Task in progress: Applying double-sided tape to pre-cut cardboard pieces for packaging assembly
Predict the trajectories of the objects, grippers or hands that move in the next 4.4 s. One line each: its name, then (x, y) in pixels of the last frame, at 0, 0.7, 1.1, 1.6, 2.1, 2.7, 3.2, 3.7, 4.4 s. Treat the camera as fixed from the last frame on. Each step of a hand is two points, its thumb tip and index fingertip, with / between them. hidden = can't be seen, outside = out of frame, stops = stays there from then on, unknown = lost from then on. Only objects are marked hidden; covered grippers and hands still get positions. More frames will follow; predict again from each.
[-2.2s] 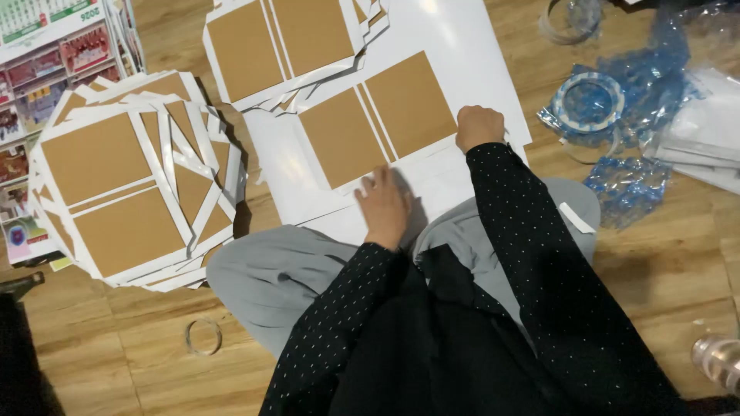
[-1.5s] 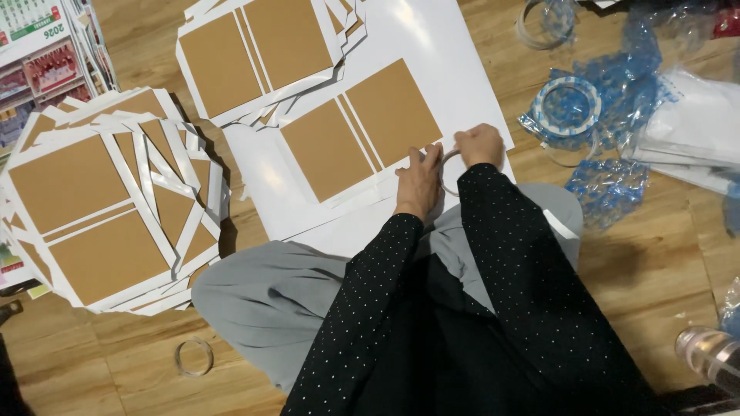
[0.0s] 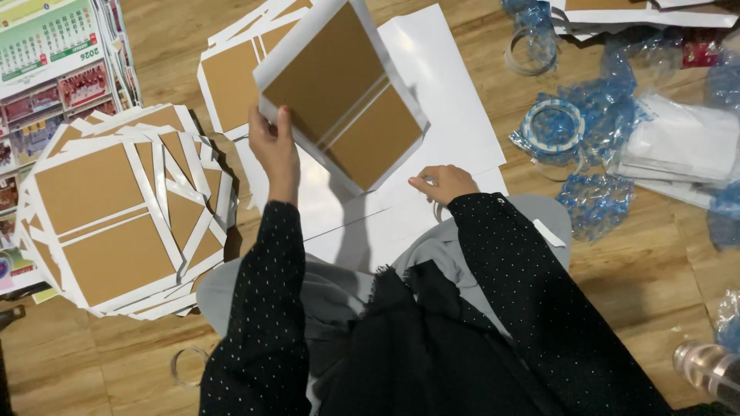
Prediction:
thin white double-sided tape roll: (450, 206) (432, 203) (429, 204) (429, 215) (430, 210) (433, 205) (427, 215) (423, 219) (420, 222)
left hand: (281, 111)/(274, 107) (422, 196)/(417, 193) (418, 196)/(417, 197) (398, 207)/(399, 210) (411, 206)/(397, 192) (376, 205)/(352, 200) (364, 197)/(340, 190) (396, 218)/(391, 218) (387, 218)/(385, 222)
right hand: (410, 179)/(419, 183) (425, 183)/(413, 181) (422, 185)/(413, 184) (402, 203)/(407, 201) (408, 190)/(412, 188) (419, 179)/(419, 179) (405, 197)/(407, 196) (398, 207)/(402, 205) (392, 219)/(397, 216)

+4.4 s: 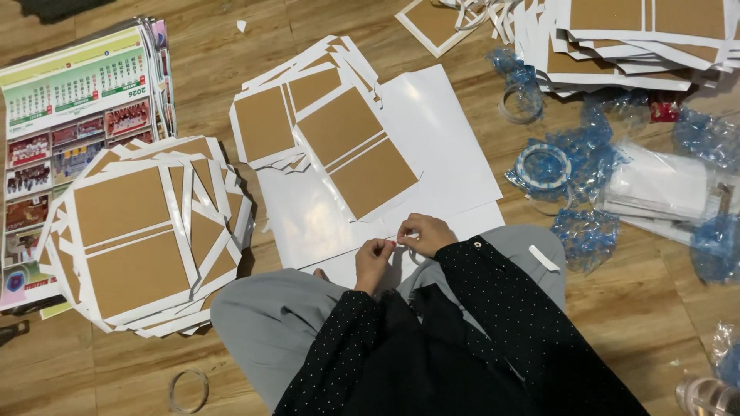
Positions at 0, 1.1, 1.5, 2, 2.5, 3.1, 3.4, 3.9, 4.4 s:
thin white double-sided tape roll: (423, 247) (427, 249) (428, 249) (427, 250) (431, 244) (423, 230) (407, 224) stops
left hand: (392, 244)/(390, 248) (387, 242)/(388, 243) (388, 242)/(390, 243) (388, 243)/(389, 243) (378, 239)/(377, 234) (365, 226)/(365, 222) (364, 225)/(362, 219) (365, 225)/(361, 218) (369, 221)/(361, 218)
right hand: (398, 242)/(403, 239) (402, 242)/(405, 237) (402, 242)/(405, 237) (403, 242)/(405, 237) (407, 231)/(410, 226) (396, 219)/(399, 214) (381, 214)/(383, 211) stops

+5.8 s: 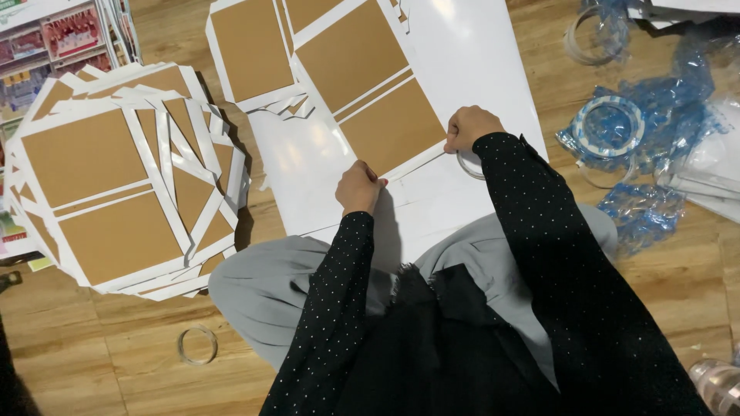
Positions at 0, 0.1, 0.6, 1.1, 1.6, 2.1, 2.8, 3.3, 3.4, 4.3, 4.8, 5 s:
brown two-panel cardboard piece with white border: (373, 96) (373, 96) (373, 96) (373, 96) (373, 96) (373, 96) (373, 96) (373, 96) (373, 96) (394, 129) (392, 154) (392, 154)
thin white double-sided tape roll: (475, 161) (475, 160) (475, 163) (475, 162) (474, 156) (468, 166) (483, 186) (479, 203) (474, 198) (484, 210) (460, 226) (469, 294)
left hand: (383, 181)/(373, 181) (384, 181)/(373, 181) (384, 181)/(373, 181) (384, 182)/(373, 181) (379, 180)/(377, 159) (429, 172)/(438, 148) (423, 176)/(436, 150) (332, 151)/(318, 140) (333, 147)/(323, 139) (368, 103)/(369, 55) (443, 198)/(454, 201) (478, 276)/(484, 272)
right hand: (450, 148)/(451, 143) (451, 145)/(453, 142) (454, 143)/(453, 144) (454, 144)/(453, 143) (449, 135)/(453, 139) (444, 132)/(457, 141) (485, 128)/(481, 139) (461, 149)/(468, 156) (450, 151)/(459, 154) (469, 159)/(474, 161) (490, 175)/(453, 180) (504, 176)/(445, 167)

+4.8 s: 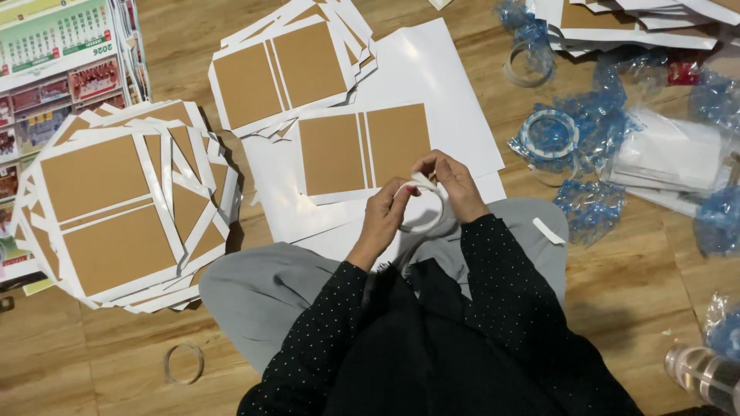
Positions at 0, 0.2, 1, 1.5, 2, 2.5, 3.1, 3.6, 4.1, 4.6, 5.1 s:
brown two-panel cardboard piece with white border: (364, 150) (364, 150) (364, 150) (365, 152) (377, 143) stops
thin white double-sided tape roll: (423, 208) (435, 266) (400, 205) (432, 219) (447, 192) (384, 220) (371, 218) (371, 219) (369, 220) (426, 188) (477, 174)
left hand: (407, 185)/(418, 190) (441, 247)/(447, 246) (389, 198)/(381, 195) (350, 187)/(332, 181) (332, 192)/(323, 182) (331, 202)/(331, 194) (332, 201)/(333, 197) (334, 203)/(334, 198) (340, 207)/(335, 199) stops
right hand: (440, 157)/(414, 170) (445, 150)/(403, 153) (392, 199)/(392, 193) (420, 186)/(431, 169) (443, 158)/(446, 150) (359, 212)/(361, 208) (349, 199)/(350, 199) (350, 199)/(351, 199) (352, 200)/(352, 201) (396, 183)/(403, 176) (447, 167)/(453, 161)

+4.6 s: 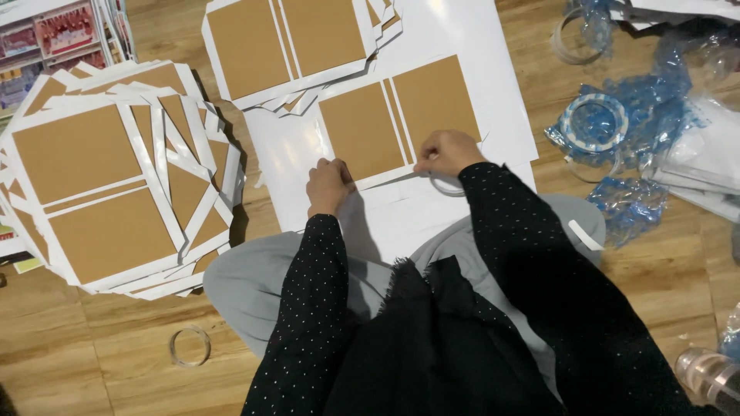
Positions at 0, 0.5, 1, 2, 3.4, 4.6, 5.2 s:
thin white double-sided tape roll: (450, 177) (507, 163) (502, 170) (501, 172) (499, 173) (496, 182) (491, 190)
left hand: (353, 189)/(345, 180) (352, 189)/(345, 181) (351, 189)/(345, 181) (353, 189)/(347, 182) (456, 180)/(473, 159) (456, 185)/(470, 157) (348, 177)/(343, 184)
right hand: (416, 169)/(424, 160) (475, 153)/(481, 146) (480, 147)/(483, 147) (485, 140)/(486, 146) (485, 142)/(485, 148) (502, 122)/(515, 115) (464, 152)/(477, 132)

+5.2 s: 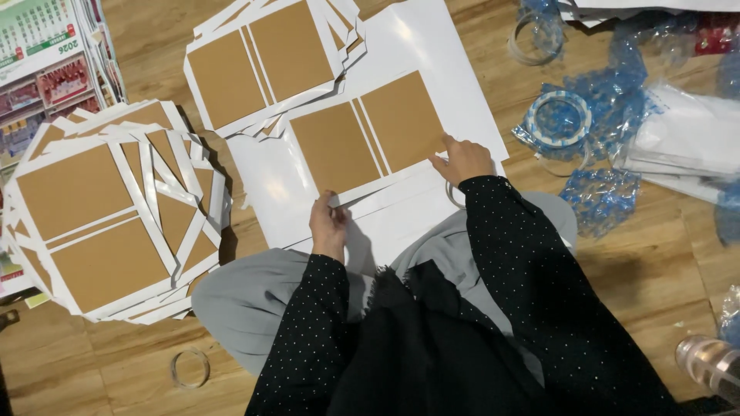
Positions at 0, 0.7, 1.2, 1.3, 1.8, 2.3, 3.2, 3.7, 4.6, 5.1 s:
brown two-panel cardboard piece with white border: (370, 138) (345, 109) stops
thin white double-sided tape roll: (465, 191) (457, 200) (454, 205) (453, 210) (452, 210) (279, 359) (441, 110) (638, 60) (434, 200) (400, 202)
left hand: (329, 190)/(325, 197) (277, 102)/(236, 75) (365, 196)/(348, 175) (363, 199)/(348, 177) (364, 212)/(359, 190) (155, 134)/(145, 112) (531, 406)/(549, 360) outside (341, 207)/(332, 184) (347, 199)/(347, 196)
right hand: (434, 157)/(446, 137) (419, 185)/(425, 164) (413, 183)/(422, 150) (410, 194)/(415, 163) (413, 176)/(423, 164) (277, 367)/(249, 362) (441, 50)/(455, 65) outside (393, 194)/(410, 178) (370, 193)/(374, 192)

